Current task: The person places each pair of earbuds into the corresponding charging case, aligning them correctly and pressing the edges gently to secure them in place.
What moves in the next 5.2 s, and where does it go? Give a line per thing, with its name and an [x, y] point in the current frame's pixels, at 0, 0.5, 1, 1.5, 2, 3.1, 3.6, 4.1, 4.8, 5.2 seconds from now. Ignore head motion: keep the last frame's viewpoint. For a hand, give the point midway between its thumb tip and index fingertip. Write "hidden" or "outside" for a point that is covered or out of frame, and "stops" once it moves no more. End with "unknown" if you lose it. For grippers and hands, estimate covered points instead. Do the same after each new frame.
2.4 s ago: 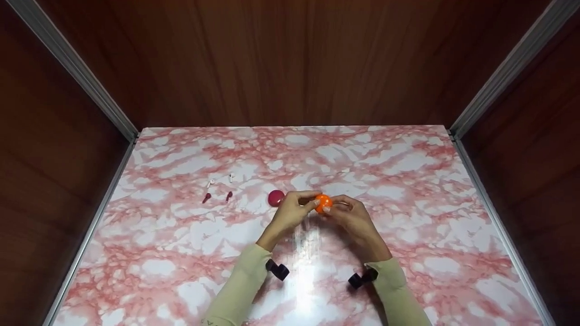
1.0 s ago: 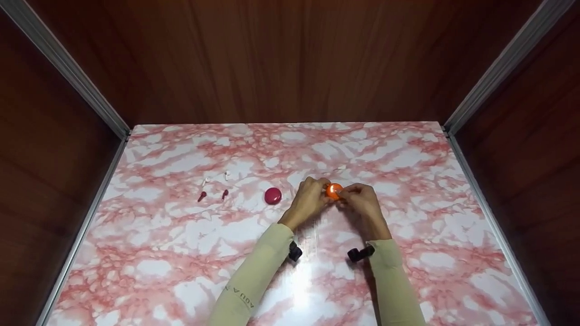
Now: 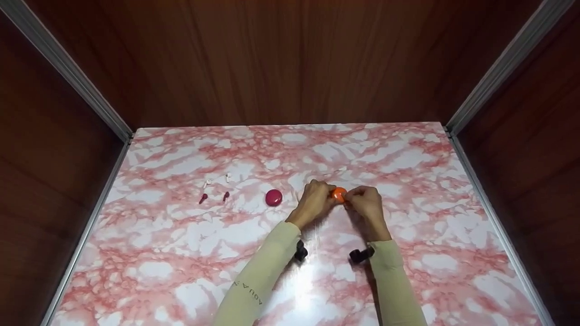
pale pink charging case: hidden hidden [307, 197] [307, 197] [307, 197] [308, 196] [308, 205] [306, 212] [307, 208] [307, 207]
left hand: [346, 194] [338, 191] [315, 178] [304, 185] [305, 191] [309, 188] [312, 194] stops
right hand: [350, 193] [351, 190] [350, 182] [328, 186] [317, 189] [314, 194] [317, 204] [314, 208] stops

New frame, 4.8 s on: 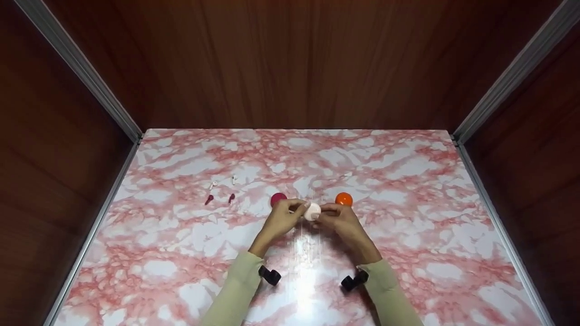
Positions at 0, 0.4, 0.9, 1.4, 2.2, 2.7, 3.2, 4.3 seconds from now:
left hand: [316, 202] [316, 203] [315, 204] [306, 206] [304, 203] [304, 198] [285, 184] [231, 164]

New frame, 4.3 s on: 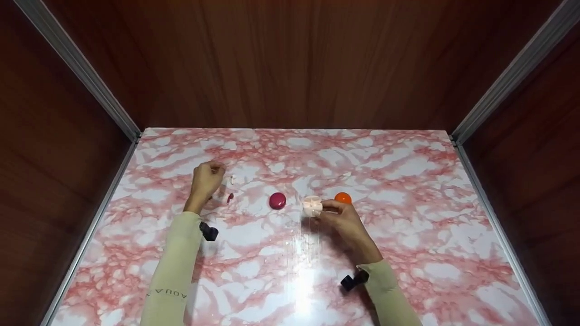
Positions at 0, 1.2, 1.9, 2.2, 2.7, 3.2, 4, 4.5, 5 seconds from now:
pale pink earbud: hidden hidden [213, 181] [213, 182] [223, 176] [250, 173] [290, 188] [302, 194] [307, 199]
left hand: [230, 164] [222, 179] [218, 183] [219, 180] [227, 168] [257, 168] [296, 181] [309, 189] [314, 193]

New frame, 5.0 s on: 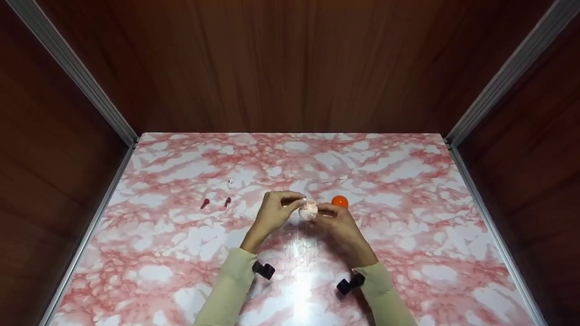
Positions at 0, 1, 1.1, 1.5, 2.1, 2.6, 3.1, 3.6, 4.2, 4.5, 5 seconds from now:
left hand: [311, 197] [314, 202] [311, 202] [308, 201] [307, 201] [285, 186] [259, 176] [244, 174] [238, 179] stops

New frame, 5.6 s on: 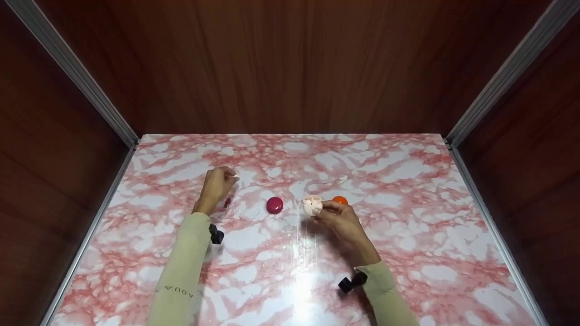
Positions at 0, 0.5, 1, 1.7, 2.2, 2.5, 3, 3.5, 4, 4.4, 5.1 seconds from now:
pale pink earbud: [236, 176] [256, 175] [282, 181] [306, 194] [311, 199] [312, 202] [313, 204] [312, 206] hidden hidden hidden
left hand: [242, 173] [263, 171] [290, 177] [313, 191] [318, 195] [319, 197] [318, 199] [317, 201] [307, 191] [307, 197] [308, 198]

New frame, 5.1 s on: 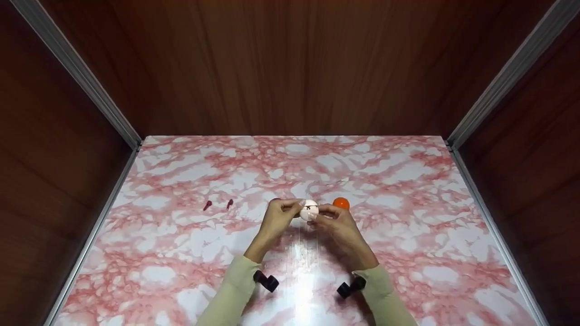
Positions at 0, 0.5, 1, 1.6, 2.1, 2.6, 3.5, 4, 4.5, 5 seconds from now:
left hand: [310, 199] [313, 201] [311, 200] [308, 198] [311, 203] [309, 208] [285, 191] [271, 194] [273, 195] [275, 197]
right hand: [314, 210] [315, 210] [315, 206] [316, 203] [315, 205] [315, 206] [311, 198] [298, 196] [289, 199] [288, 201]

